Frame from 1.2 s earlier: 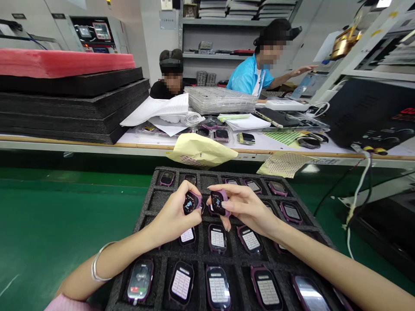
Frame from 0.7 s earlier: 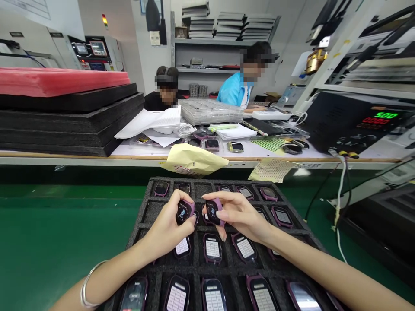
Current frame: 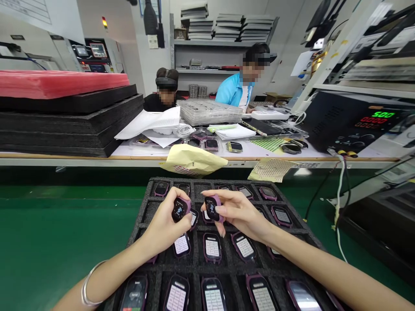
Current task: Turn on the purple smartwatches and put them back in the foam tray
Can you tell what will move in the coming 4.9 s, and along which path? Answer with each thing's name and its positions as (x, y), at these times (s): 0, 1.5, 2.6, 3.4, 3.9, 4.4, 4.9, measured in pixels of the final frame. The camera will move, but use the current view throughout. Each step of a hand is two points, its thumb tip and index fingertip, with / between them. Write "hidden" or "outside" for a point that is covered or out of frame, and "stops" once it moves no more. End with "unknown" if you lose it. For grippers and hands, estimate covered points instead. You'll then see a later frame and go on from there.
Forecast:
purple smartwatch: (181, 209) (179, 215) (162, 207) (162, 213) (159, 214) (160, 211) (159, 216)
purple smartwatch: (213, 207) (206, 211) stops
left hand: (186, 213)/(188, 204) (181, 217)/(189, 202) (171, 216)/(171, 196) (168, 216)/(170, 207) (166, 217)/(168, 209) (168, 215)/(168, 205) (167, 218)/(169, 209)
right hand: (216, 209)/(203, 192) (207, 214)/(196, 195) (206, 202)/(197, 193) (208, 210)/(195, 197) (206, 211)/(195, 197) (208, 210)/(197, 195) (208, 211)/(197, 199)

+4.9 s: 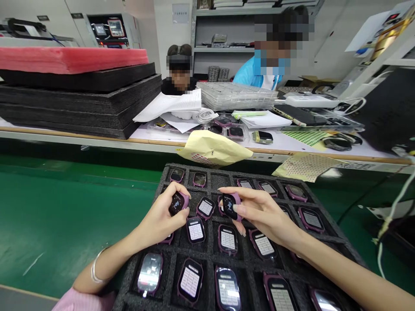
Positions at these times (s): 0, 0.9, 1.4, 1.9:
purple smartwatch: (178, 204) (177, 202) (193, 208) (194, 210)
purple smartwatch: (231, 206) (230, 208) (223, 207) (224, 210)
left hand: (185, 206)/(188, 198) (185, 205)/(186, 197) (196, 216)/(204, 196) (194, 216)/(204, 198)
right hand: (233, 207)/(218, 191) (234, 209)/(218, 192) (224, 211)/(212, 192) (224, 211)/(212, 189)

